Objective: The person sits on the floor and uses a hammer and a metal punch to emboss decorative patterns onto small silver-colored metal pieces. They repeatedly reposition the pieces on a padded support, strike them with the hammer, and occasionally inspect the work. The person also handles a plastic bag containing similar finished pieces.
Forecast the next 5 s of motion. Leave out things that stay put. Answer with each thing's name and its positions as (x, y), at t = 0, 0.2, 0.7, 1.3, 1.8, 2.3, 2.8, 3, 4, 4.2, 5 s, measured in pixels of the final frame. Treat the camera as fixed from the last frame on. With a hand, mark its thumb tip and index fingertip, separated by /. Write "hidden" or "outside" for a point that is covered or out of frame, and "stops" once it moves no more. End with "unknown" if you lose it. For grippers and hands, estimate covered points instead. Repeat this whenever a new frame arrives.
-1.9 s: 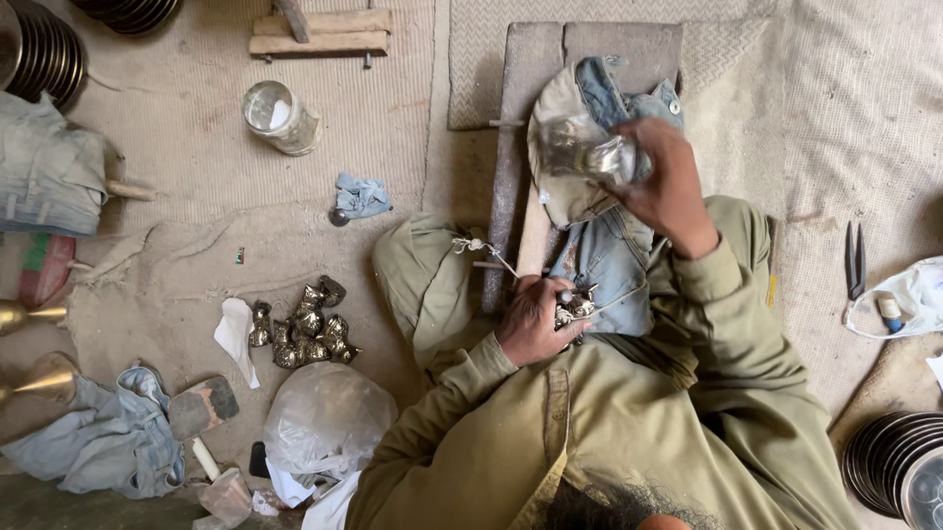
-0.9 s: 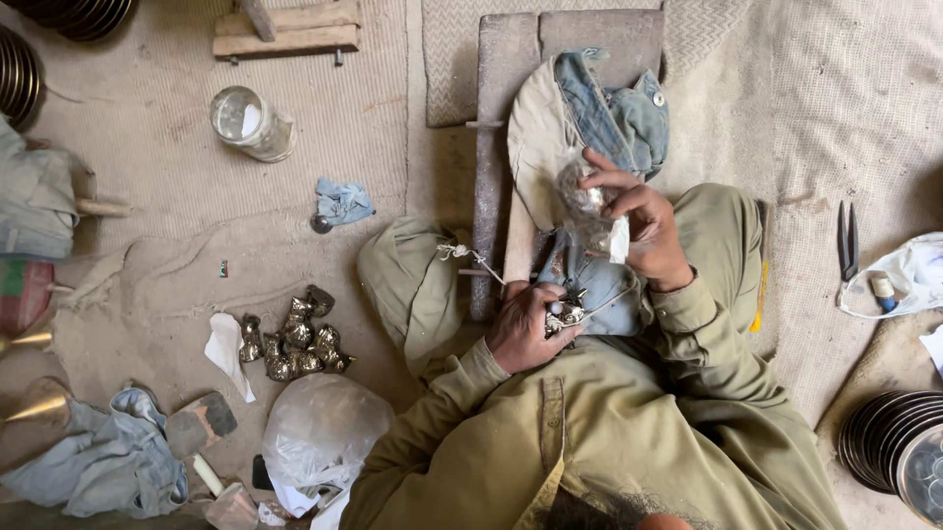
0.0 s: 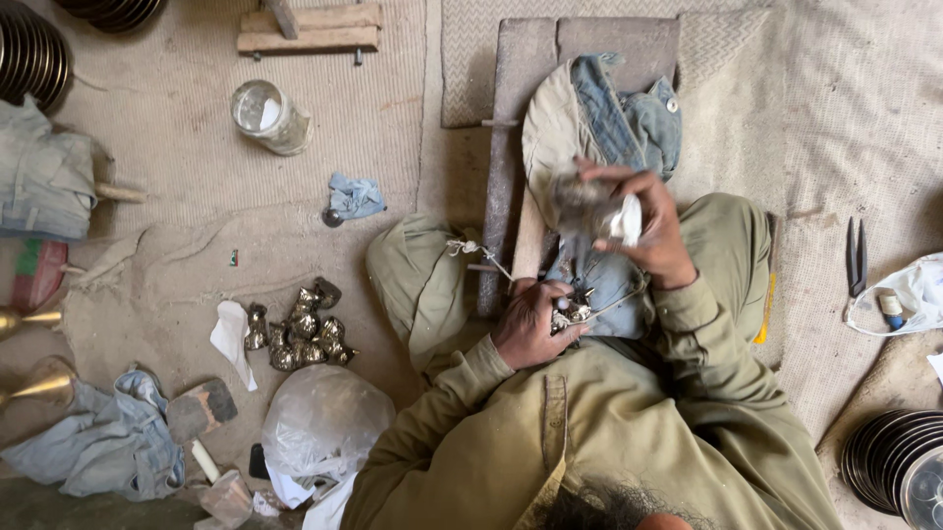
silver cup in clear plastic bag: (592, 209) (605, 132) (577, 171) stops
small ornate metal piece: (570, 311) (568, 315) (567, 318) (571, 265) (567, 257) (576, 263) stops
dark metal punch: hidden hidden hidden (523, 239) (516, 234) (508, 230) (500, 225) (523, 224) (644, 216) (643, 223) (650, 234)
wooden mallet stick with yellow mark: (769, 287) (769, 287) hidden hidden hidden hidden hidden (771, 270) (817, 241) (782, 239) (761, 253)
knotted white string: (497, 265) (497, 265) (497, 265) (517, 270) (535, 274) (553, 303) (572, 278) (568, 286) stops
left hand: (584, 330)/(565, 292) (583, 329)/(563, 292) (582, 323)/(560, 290) (560, 272)/(553, 236) (533, 278)/(527, 262) (552, 304)/(539, 285) (526, 245)/(514, 230) (551, 242)/(555, 216) (620, 250)/(659, 201) (620, 257)/(663, 200) (619, 263)/(664, 224)
right hand: (581, 239)/(613, 192) (586, 159)/(625, 111) (576, 295)/(578, 263) (560, 286)/(586, 253) (540, 268)/(593, 249) (565, 306)/(586, 269) (651, 298)/(659, 291) (751, 272)/(756, 268) (763, 266)/(773, 262) (743, 280)/(767, 253) (729, 296)/(748, 259)

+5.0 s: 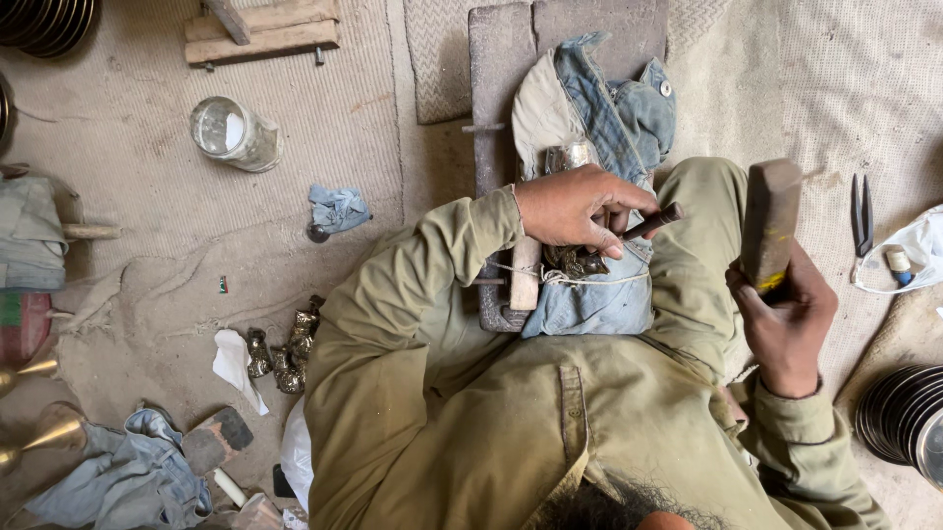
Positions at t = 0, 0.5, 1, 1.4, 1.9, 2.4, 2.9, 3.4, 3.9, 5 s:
dark metal punch: (650, 224) (645, 223) (642, 223) (641, 225) (632, 236) (631, 211) (643, 221) (640, 223) (639, 225) (636, 231)
wooden mallet stick with yellow mark: (769, 228) (733, 238) (734, 241) (723, 238) (766, 248) (758, 235) (768, 225) (725, 234) (749, 236) (759, 244)
left hand: (619, 257)/(664, 212) (614, 262)/(647, 235) (611, 260)/(644, 234) (608, 263)/(643, 237) (604, 273)/(640, 240) (625, 256)/(649, 198) (622, 262)/(654, 198) (618, 267)/(650, 219) (612, 268)/(647, 225) (609, 275)/(647, 237)
right hand: (737, 280)/(756, 240) (734, 275)/(753, 232) (734, 273)/(757, 231) (736, 273)/(756, 251) (755, 285)/(771, 249) (739, 281)/(768, 232) (751, 279)/(781, 226) (749, 283)/(762, 233) (752, 276)/(773, 229) (760, 278)/(779, 238)

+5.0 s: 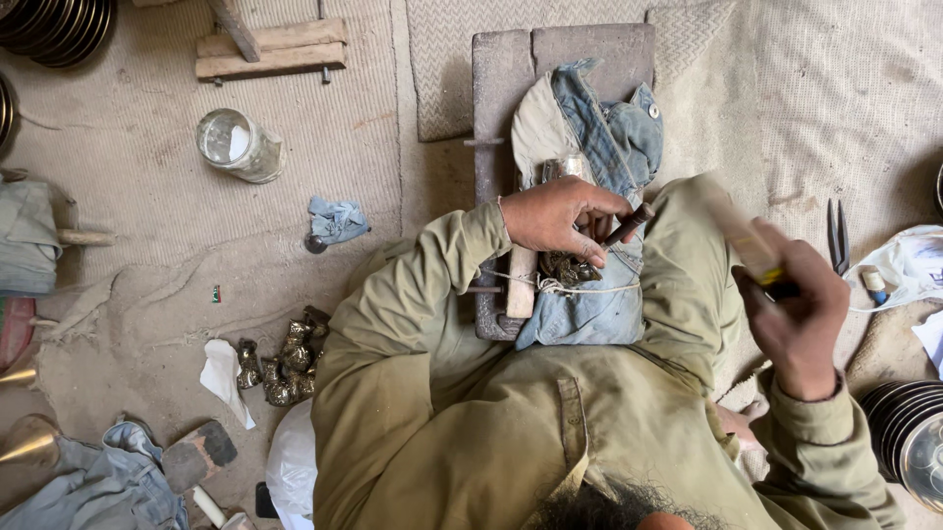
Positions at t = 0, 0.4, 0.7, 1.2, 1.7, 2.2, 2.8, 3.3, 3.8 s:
dark metal punch: (628, 225) (628, 224) (627, 224) (623, 228) (620, 226) (636, 228) (650, 253) stops
wooden mallet stick with yellow mark: (740, 236) (710, 235) (748, 232) (753, 226) (706, 232) (753, 263) (755, 284) (751, 279) (792, 285)
left hand: (603, 267)/(638, 231) (603, 268)/(638, 235) (602, 266)/(637, 230) (597, 269)/(631, 232) (598, 269)/(633, 232) (614, 266)/(657, 221) (608, 278)/(666, 244) (612, 279)/(672, 239) (612, 280)/(668, 247)
right hand: (742, 268)/(758, 229) (751, 272)/(751, 227) (741, 269)/(759, 229) (753, 267)/(768, 228) (766, 273)/(756, 231) (729, 298)/(785, 277) (751, 311)/(780, 267) (742, 309)/(767, 269) (746, 298)/(771, 274)

